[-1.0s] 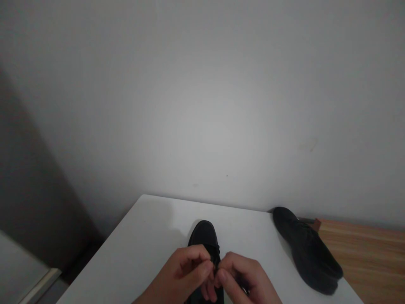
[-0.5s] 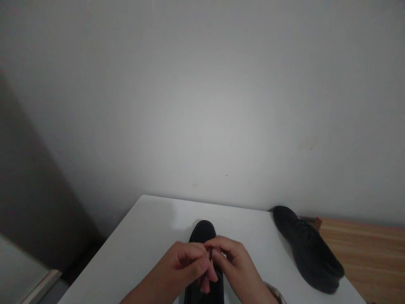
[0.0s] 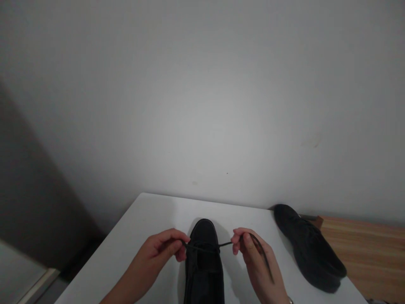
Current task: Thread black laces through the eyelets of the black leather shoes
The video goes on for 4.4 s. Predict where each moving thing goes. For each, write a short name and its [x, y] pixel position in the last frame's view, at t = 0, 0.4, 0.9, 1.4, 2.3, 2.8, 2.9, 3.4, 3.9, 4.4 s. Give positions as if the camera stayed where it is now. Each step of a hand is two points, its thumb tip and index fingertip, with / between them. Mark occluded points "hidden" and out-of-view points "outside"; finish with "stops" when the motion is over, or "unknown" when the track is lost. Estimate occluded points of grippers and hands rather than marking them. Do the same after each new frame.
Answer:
left hand: [186, 242]/[189, 244] [174, 239]/[174, 246] [152, 222]/[156, 218] [152, 223]/[156, 217] [190, 258]/[192, 261] [190, 258]/[196, 265] [189, 259]/[196, 264] [188, 256]/[195, 260] [190, 259]/[198, 257] [194, 266]/[200, 254]
right hand: [243, 233]/[233, 234] [254, 235]/[244, 234] [280, 236]/[274, 226] [267, 240]/[259, 242] [230, 262]/[228, 266] [229, 261]/[227, 267] [229, 260]/[226, 267] [227, 260]/[224, 268] [224, 261]/[216, 260] [226, 262]/[217, 259]

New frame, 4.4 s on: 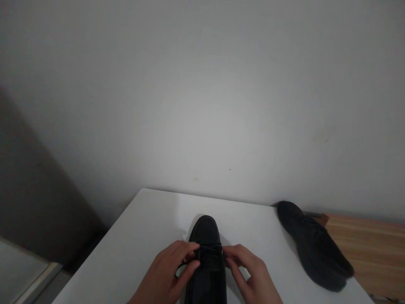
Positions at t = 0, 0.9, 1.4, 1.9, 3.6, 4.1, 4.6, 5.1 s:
black shoelace: [211, 249] [209, 250] [212, 253] [212, 256] [211, 254] [210, 253] [218, 269] [217, 257]
left hand: [196, 263]/[202, 251] [195, 260]/[204, 263] [200, 255]/[210, 266] unknown
right hand: [228, 260]/[219, 256] [224, 263]/[212, 260] [219, 256]/[211, 260] [258, 247]/[249, 254] unknown

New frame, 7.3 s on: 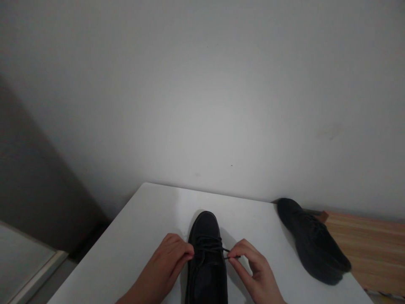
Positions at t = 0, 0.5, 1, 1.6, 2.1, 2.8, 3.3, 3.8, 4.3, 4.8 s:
black shoelace: [209, 247] [210, 247] [211, 247] [211, 248] [215, 254] [214, 249] [217, 250] [222, 243] [216, 238] [216, 243]
left hand: [190, 254]/[194, 260] [192, 255]/[195, 265] [193, 257]/[199, 264] [191, 268]/[207, 263] [204, 257]/[211, 268] [205, 246]/[205, 241] [210, 256]/[213, 255] [221, 246]/[221, 250] [218, 244]/[216, 261] [216, 249]/[218, 261]
right hand: [231, 256]/[229, 263] [230, 257]/[227, 263] [231, 261]/[220, 250] [225, 269]/[211, 256] [231, 261]/[224, 267] [230, 253]/[225, 241] [232, 246]/[225, 247] [233, 239]/[225, 241] [213, 233]/[207, 234] [220, 249]/[217, 249]

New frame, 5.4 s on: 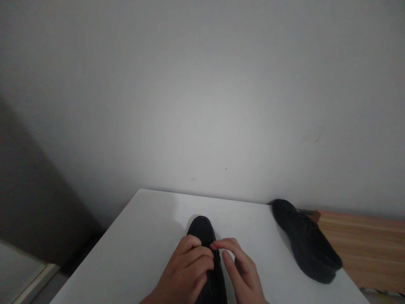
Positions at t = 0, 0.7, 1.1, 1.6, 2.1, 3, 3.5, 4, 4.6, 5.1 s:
black shoelace: [213, 251] [210, 252] [211, 257] [215, 258] [213, 255] [214, 259] [209, 258] [208, 251] [207, 255] [205, 258]
left hand: [205, 259]/[216, 270] [192, 258]/[201, 267] [193, 258]/[195, 263] [211, 256]/[209, 251] [212, 262]/[212, 266] [207, 264]/[205, 263] [203, 262]/[207, 266] [200, 255]/[208, 266] [199, 254]/[202, 266] [195, 263]/[196, 273]
right hand: [224, 255]/[214, 250] [223, 253]/[220, 257] [227, 259]/[228, 262] [227, 262]/[226, 263] [218, 257]/[215, 256] [220, 263]/[213, 259] [215, 260]/[210, 260] [211, 252]/[206, 254] [215, 258]/[212, 263] [219, 262]/[215, 263]

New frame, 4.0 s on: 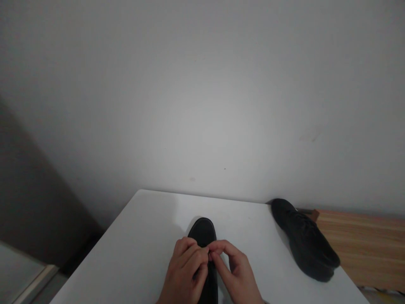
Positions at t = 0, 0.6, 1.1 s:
left hand: [201, 256]/[209, 266] [200, 255]/[203, 266] [196, 263]/[197, 273]
right hand: [212, 252]/[207, 254] [216, 258]/[213, 263] [219, 262]/[216, 263]

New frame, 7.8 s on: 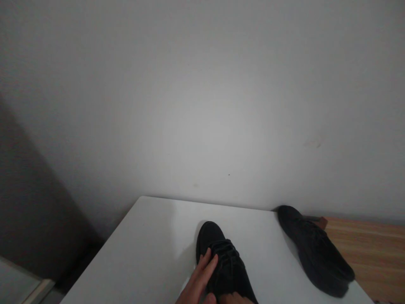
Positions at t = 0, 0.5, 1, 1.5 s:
black leather shoe: [223, 264] [203, 258] [208, 256] [208, 252]
black shoelace: hidden hidden [218, 253] [211, 246]
left hand: [212, 301]/[218, 255] [211, 288]/[217, 270] [219, 272]/[221, 270] [217, 272]/[215, 262]

